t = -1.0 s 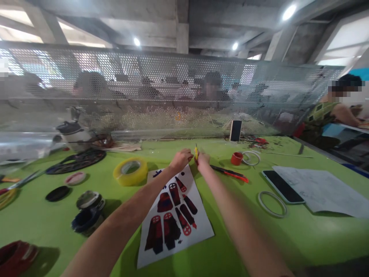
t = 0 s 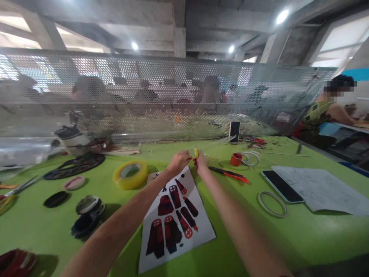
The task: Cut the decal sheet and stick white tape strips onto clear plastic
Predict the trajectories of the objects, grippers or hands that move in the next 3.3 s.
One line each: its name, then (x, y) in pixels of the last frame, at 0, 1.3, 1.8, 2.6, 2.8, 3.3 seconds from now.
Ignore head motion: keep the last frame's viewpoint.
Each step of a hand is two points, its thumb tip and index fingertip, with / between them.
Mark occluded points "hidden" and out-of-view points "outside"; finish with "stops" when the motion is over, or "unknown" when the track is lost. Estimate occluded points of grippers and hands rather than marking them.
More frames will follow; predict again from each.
red and yellow handled scissors: (195, 156) (198, 160) (200, 167) (223, 192) stops
clear plastic sheet: hidden (213, 156) (201, 154) (196, 151) stops
left hand: (193, 161)/(193, 158) (192, 160)/(191, 156) (189, 152)/(187, 149) (184, 142)/(182, 140) stops
right hand: (195, 149)/(196, 151) (194, 152)/(194, 154) (195, 164)/(197, 164) (231, 193)/(229, 192) (238, 177)/(233, 171) (232, 158)/(238, 153)

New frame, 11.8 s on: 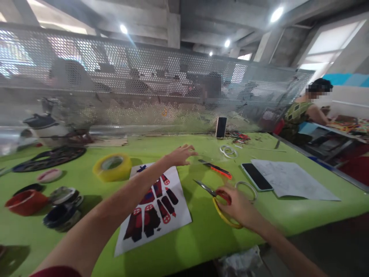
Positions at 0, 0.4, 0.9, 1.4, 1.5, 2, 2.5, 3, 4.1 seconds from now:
clear plastic sheet: (210, 158) (214, 158) (213, 151) (191, 149) (197, 151) (196, 193) (163, 180) (162, 182) (159, 182)
left hand: (191, 163)/(196, 155) (200, 166)/(202, 161) (198, 152)/(197, 148) (150, 148)/(156, 146) (148, 148)/(154, 146) (159, 150)/(157, 152) (151, 145)/(148, 146) (152, 153)/(149, 154) (150, 152)/(145, 153)
right hand: (216, 201)/(214, 194) (222, 172)/(221, 169) (221, 152)/(222, 152) (225, 135)/(225, 134) (235, 137)/(234, 137) (230, 232)/(232, 218) (153, 230)/(155, 223) (156, 218)/(159, 219) (156, 220)/(158, 221)

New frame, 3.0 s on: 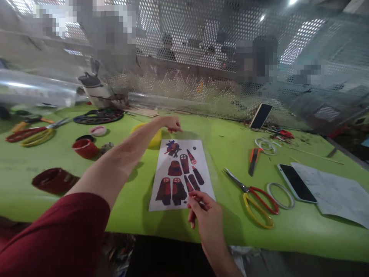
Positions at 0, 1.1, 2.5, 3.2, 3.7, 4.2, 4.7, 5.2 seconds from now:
clear plastic sheet: (190, 162) (189, 161) outside outside outside outside outside outside
left hand: (182, 132)/(178, 132) (180, 130)/(175, 130) outside outside (126, 266)/(127, 248) outside/(148, 276) outside/(131, 252) outside
right hand: (188, 195)/(188, 195) (188, 197)/(189, 197) outside outside outside outside/(223, 250) outside outside

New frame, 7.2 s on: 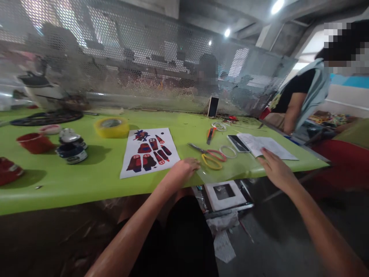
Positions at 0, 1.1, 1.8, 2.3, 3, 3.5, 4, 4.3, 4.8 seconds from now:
clear plastic sheet: (228, 160) (216, 157) (218, 157) (219, 158) stops
left hand: (196, 168)/(200, 170) (193, 166)/(193, 171) (189, 177)/(192, 181) unknown
right hand: (254, 159)/(250, 147) (225, 138)/(222, 134) (236, 178)/(232, 170) (185, 249)/(177, 223) (240, 197)/(236, 185) (241, 178)/(240, 163) (235, 183)/(231, 181) (225, 188)/(219, 179) (272, 173)/(270, 173)

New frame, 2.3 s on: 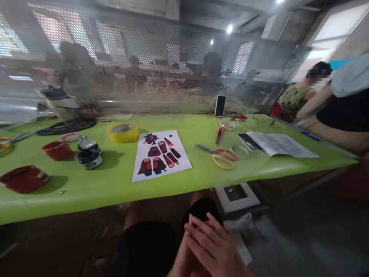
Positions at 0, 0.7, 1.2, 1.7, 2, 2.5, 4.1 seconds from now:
right hand: (203, 257)/(193, 230) (258, 202)/(253, 188) (256, 180)/(254, 164) (250, 186)/(245, 183) (240, 192)/(233, 182) (291, 174)/(289, 174) (264, 209)/(259, 203)

